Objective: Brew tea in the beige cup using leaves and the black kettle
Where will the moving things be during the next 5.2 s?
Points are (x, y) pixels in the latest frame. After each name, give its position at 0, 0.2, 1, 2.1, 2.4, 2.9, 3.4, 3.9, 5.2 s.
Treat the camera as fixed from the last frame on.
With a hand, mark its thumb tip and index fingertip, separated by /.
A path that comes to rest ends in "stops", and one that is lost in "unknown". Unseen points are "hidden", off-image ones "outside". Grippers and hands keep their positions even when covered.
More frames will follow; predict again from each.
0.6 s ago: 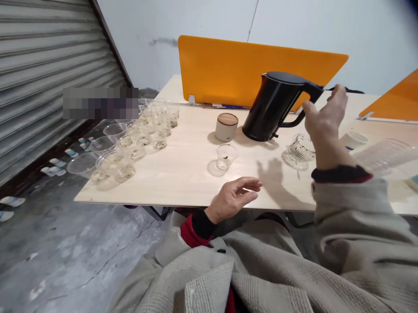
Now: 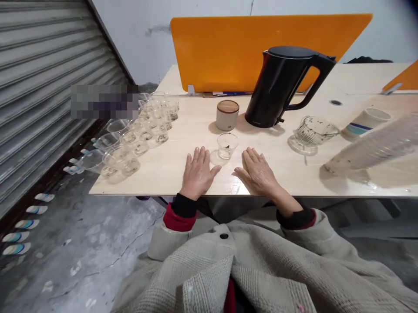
right hand: (235, 168)/(241, 152) (239, 164)/(241, 152) (238, 160)/(242, 150) stops

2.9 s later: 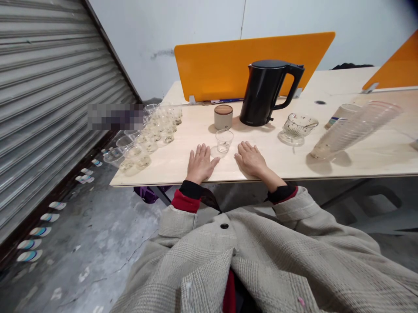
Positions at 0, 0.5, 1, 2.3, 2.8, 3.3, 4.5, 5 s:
right hand: (236, 154)/(238, 146) (237, 155)/(238, 147) (237, 154)/(239, 147) (237, 154)/(239, 146) (238, 154)/(239, 146) (237, 154)/(239, 146) (238, 154)/(239, 146) (284, 131)/(297, 118)

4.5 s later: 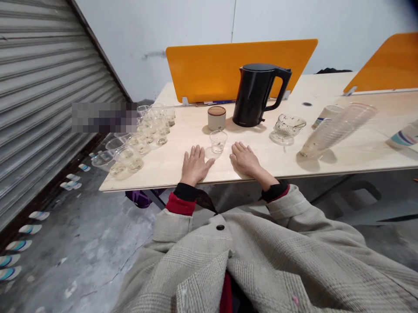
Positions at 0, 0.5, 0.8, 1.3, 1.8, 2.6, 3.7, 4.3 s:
clear plastic cup: (218, 143) (218, 143) (218, 143) (218, 143) (219, 144) hidden (221, 150) (217, 146)
long thin gold spoon: hidden hidden hidden (297, 108) (226, 137) (224, 140) (240, 121) (247, 128)
left hand: (213, 158)/(203, 148) (212, 158)/(202, 148) (212, 158)/(202, 148) (219, 155)/(204, 136) (225, 149)/(218, 135) unknown
right hand: (232, 155)/(233, 146) (276, 131)/(287, 119) unknown

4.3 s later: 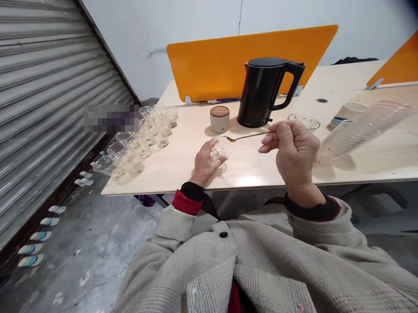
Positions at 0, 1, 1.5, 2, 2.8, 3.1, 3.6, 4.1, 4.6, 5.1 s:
clear plastic cup: (219, 150) (226, 154) (227, 152) (226, 152) stops
long thin gold spoon: (250, 136) (303, 124) stops
right hand: (280, 118)/(270, 132) (320, 112)/(309, 117) unknown

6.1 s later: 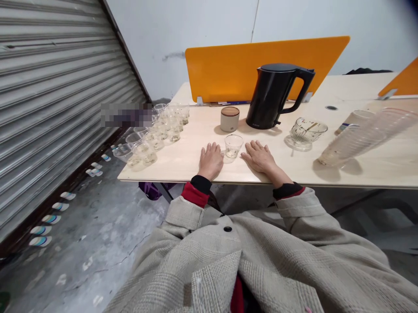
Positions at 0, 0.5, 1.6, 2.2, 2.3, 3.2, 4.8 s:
clear plastic cup: (233, 146) (233, 146) (233, 146) (233, 146) (233, 146) (201, 140) (172, 144)
right hand: (242, 153)/(245, 147) (242, 153)/(245, 147) (242, 153)/(245, 147) (243, 153)/(246, 146) (243, 151)/(247, 143) (202, 145)/(209, 136) (170, 149)/(178, 139)

